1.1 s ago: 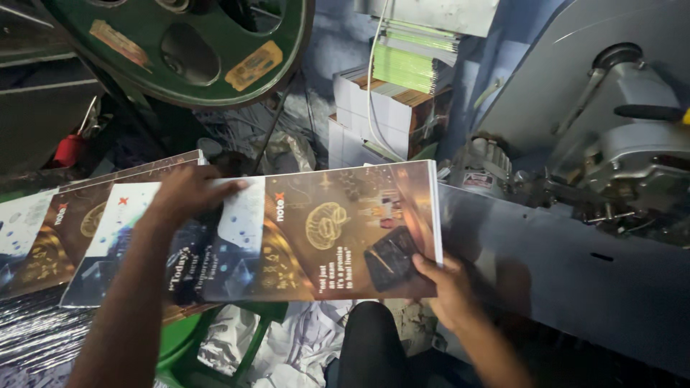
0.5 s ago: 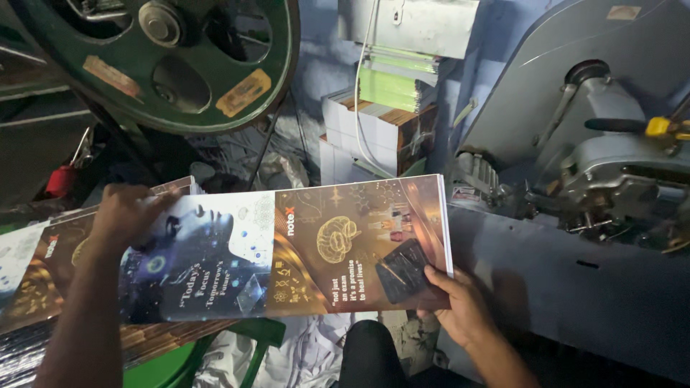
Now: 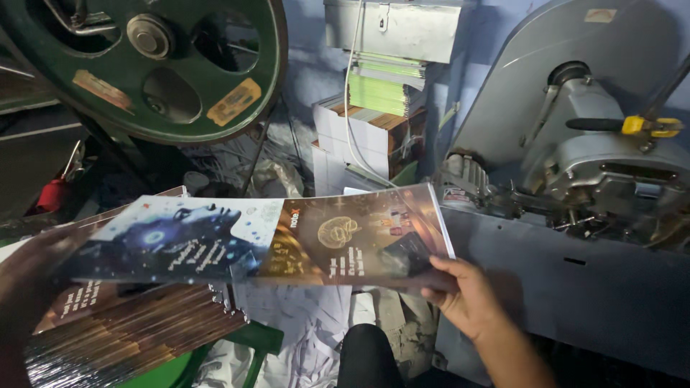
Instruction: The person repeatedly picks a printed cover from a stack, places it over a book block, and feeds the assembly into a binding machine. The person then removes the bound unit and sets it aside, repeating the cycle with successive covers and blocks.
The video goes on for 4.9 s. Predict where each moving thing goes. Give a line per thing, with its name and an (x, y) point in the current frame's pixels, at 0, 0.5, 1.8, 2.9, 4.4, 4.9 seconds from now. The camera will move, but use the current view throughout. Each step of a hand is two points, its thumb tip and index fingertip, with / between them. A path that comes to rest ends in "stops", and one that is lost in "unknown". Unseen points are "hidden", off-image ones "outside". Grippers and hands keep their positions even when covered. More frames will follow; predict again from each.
long notebook with blue and brown printed cover: (270, 239) (266, 234) (314, 209) (403, 253) (434, 265) (478, 273)
left hand: (81, 251)/(80, 241) (68, 209)/(62, 199) (195, 129)/(195, 115) (294, 187)/(291, 176) (318, 195)/(318, 180) (353, 201)/(350, 185)
right hand: (439, 258)/(429, 257) (483, 236)/(442, 261) (466, 233)/(455, 233) (564, 248)/(574, 264) (599, 262)/(598, 241) (658, 272)/(660, 249)

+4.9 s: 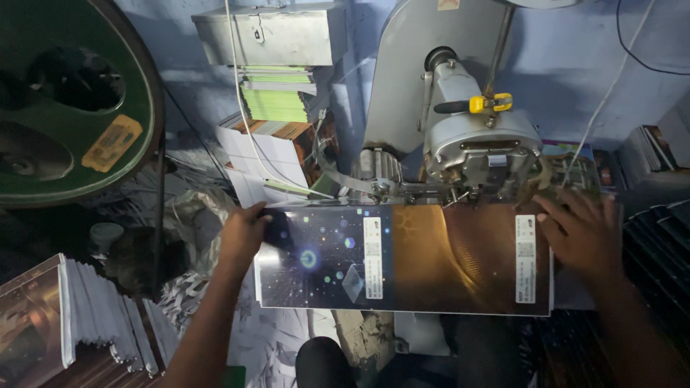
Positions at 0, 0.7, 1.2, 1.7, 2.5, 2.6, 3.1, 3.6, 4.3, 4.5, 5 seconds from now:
long notebook with blue and brown printed cover: (399, 259) (413, 257) (439, 256) (456, 256) (493, 256) (495, 257) (495, 254) (524, 255) (552, 253) (555, 254) (580, 257)
left hand: (269, 218)/(263, 202) (281, 217)/(275, 201) (297, 224)/(289, 209) (315, 226)/(310, 214) (345, 233)/(346, 216) (347, 232)/(349, 215) (348, 232)/(349, 214) (373, 233)/(376, 216) (398, 231)/(404, 215) (399, 230)/(405, 215) (418, 231)/(426, 215)
right hand: (543, 219)/(542, 198) (549, 218)/(552, 197) (492, 219)/(497, 198) (510, 217)/(518, 203) (489, 222)/(497, 197) (491, 222)/(499, 198) (492, 222)/(498, 196) (483, 224)/(491, 197) (511, 221)/(520, 196) (513, 221)/(521, 195) (480, 223)/(487, 200)

